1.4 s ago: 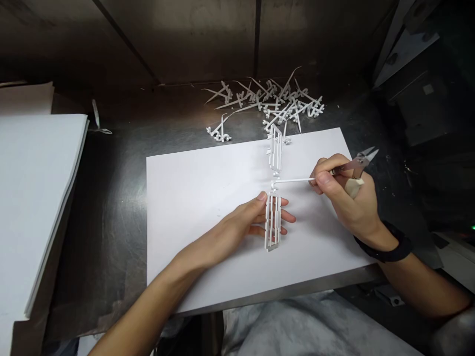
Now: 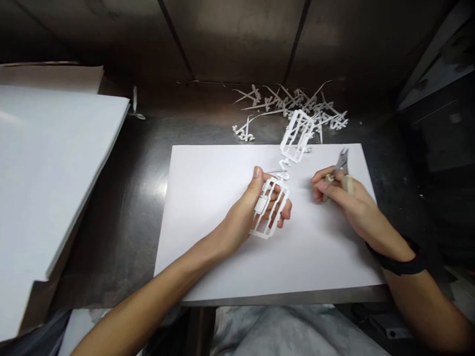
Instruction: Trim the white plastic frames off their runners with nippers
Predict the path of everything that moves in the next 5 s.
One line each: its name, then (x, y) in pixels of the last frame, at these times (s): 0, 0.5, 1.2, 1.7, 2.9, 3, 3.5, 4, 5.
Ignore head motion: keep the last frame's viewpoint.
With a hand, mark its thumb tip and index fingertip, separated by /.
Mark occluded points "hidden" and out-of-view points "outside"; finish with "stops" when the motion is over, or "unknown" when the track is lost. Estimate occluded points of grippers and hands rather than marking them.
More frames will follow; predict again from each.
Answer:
nippers with cream handles: (342, 170) (332, 176) (331, 200) (330, 203) (324, 208) (324, 209) (323, 215) (323, 216) (341, 191)
white plastic frame: (270, 208) (278, 211) (278, 198) (276, 195) (276, 203) (276, 205) (275, 207) (275, 208) (281, 199)
white plastic frame: (298, 136) (304, 134) (310, 126) (341, 128) (361, 152) (361, 154) (345, 166) (378, 173) (320, 145)
white S-shaped runner with spike: (284, 168) (287, 173) (287, 172) (302, 171) (311, 184) (311, 185) (310, 191) (313, 195) (310, 168)
left hand: (268, 161)/(280, 197) (280, 176)/(282, 201) (300, 196)/(293, 196) (299, 199)/(296, 202) (297, 204)/(298, 214) (297, 205)/(299, 215) (298, 209)/(294, 226) (297, 212)/(294, 219) (293, 206)/(301, 200)
right hand: (318, 181)/(315, 182) (311, 185)/(308, 189) (307, 212)/(317, 210) (311, 210)/(320, 213) (313, 214)/(321, 221) (311, 215)/(322, 223) (307, 221)/(325, 235) (314, 216)/(320, 223) (320, 191)/(328, 205)

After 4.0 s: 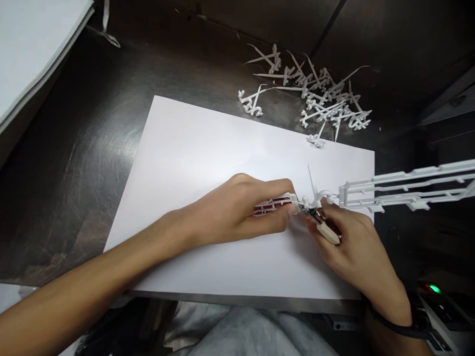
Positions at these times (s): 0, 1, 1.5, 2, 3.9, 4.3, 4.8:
nippers with cream handles: (321, 222) (351, 200) (324, 184) (327, 181) (406, 191) (385, 220) (377, 225)
white plastic frame: (275, 206) (295, 196) (275, 185) (279, 187) (258, 184) (258, 184) hidden
white plastic frame: (412, 188) (344, 139) (344, 139) (344, 139) (311, 170) (298, 182) (298, 214)
white S-shaped runner with spike: (318, 198) (324, 164) (324, 164) hidden (355, 191) (340, 203) (330, 216)
left hand: (299, 215)/(291, 222) (302, 208)/(315, 203) (280, 145)/(284, 147) (262, 127)/(298, 149) (258, 168)/(268, 157) (292, 212)/(316, 141) (285, 223)/(303, 199)
right hand: (310, 221)/(314, 230) (328, 195)/(330, 212) (328, 190)/(318, 163) (325, 185)/(326, 177) (354, 191)/(348, 197) (339, 208)/(338, 210) (332, 215)/(327, 219)

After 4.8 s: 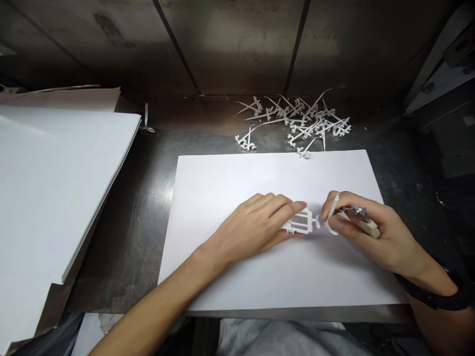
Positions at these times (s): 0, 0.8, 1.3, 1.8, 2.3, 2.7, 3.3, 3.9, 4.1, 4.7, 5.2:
nippers with cream handles: (362, 219) (349, 185) (346, 179) (351, 185) (353, 189) (357, 189) (358, 187) (365, 186) (346, 198) (324, 218) (325, 222)
white plastic frame: (297, 222) (268, 193) (261, 197) (237, 194) (246, 195) (244, 197) (247, 204) (270, 212) (270, 213) (271, 209) (270, 213)
white S-shaped runner with spike: (326, 219) (261, 151) (272, 157) (243, 149) (248, 148) (250, 149) (253, 154) (286, 175) (285, 175) (300, 191) (302, 197)
left hand: (293, 232)/(304, 208) (252, 172)/(283, 167) (265, 188)/(270, 181) (217, 158)/(263, 183) (236, 161)/(280, 174) (236, 163)/(280, 187) (243, 172)/(271, 203) (294, 200)/(280, 202) (269, 180)/(283, 203) (297, 214)/(297, 227) (292, 215)/(298, 236)
right hand: (326, 218)/(322, 221) (324, 189)/(327, 195) (322, 188)/(323, 191) (323, 191)/(325, 197) (324, 192)/(326, 200) (327, 192)/(325, 199) (327, 191)/(326, 198) (334, 195)/(331, 207) (322, 206)/(319, 214) (310, 224)/(313, 227) (309, 227)/(314, 235)

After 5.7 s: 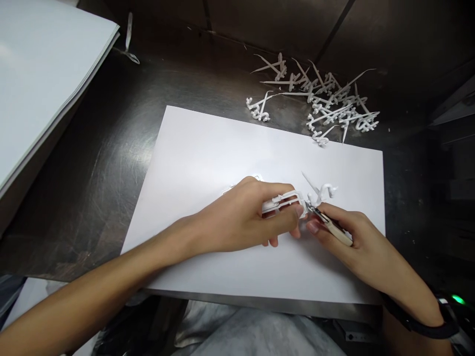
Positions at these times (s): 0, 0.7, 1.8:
nippers with cream handles: (327, 222) (325, 225) (334, 202)
white plastic frame: (282, 203) (282, 206) (273, 166)
white S-shaped runner with spike: (321, 194) (319, 197) (380, 163)
left hand: (305, 218)/(302, 231) (302, 218)/(298, 234) (301, 162)/(295, 149)
right hand: (306, 225)/(312, 237) (307, 227)/(321, 242) (317, 202)/(331, 219)

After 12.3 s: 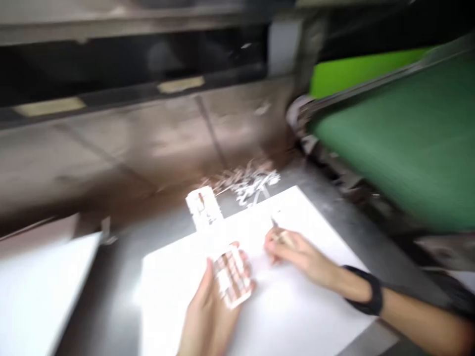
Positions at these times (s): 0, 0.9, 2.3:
nippers with cream handles: (280, 233) (277, 271) (277, 261)
pair of white plastic frames joined by a runner: (218, 243) (219, 250) (216, 255)
left hand: (218, 259)/(234, 253) (215, 263)/(242, 251) (213, 268)/(244, 245)
right hand: (261, 247)/(266, 258) (257, 287)/(268, 297) (267, 289)/(271, 300)

